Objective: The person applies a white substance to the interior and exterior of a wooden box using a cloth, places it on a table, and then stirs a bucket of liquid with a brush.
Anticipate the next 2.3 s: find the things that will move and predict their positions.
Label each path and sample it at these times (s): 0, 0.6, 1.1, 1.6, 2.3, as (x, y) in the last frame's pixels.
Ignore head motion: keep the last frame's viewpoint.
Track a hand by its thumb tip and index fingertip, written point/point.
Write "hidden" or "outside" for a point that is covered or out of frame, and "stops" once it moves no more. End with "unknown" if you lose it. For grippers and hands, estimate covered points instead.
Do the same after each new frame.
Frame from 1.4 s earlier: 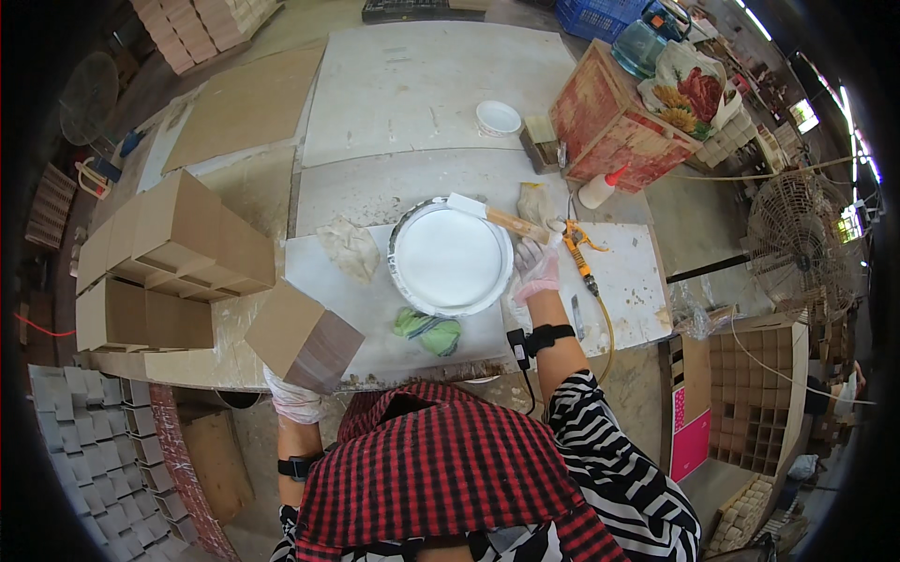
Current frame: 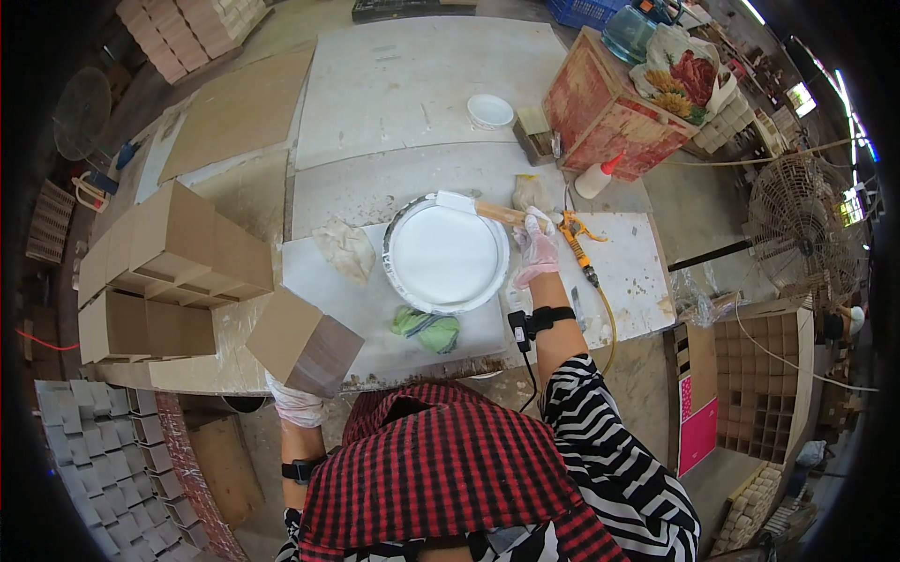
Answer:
right hand: (529, 217)/(530, 208) (527, 217)/(530, 208) (525, 214)/(526, 205) (517, 197)/(516, 188) (516, 196)/(517, 186)

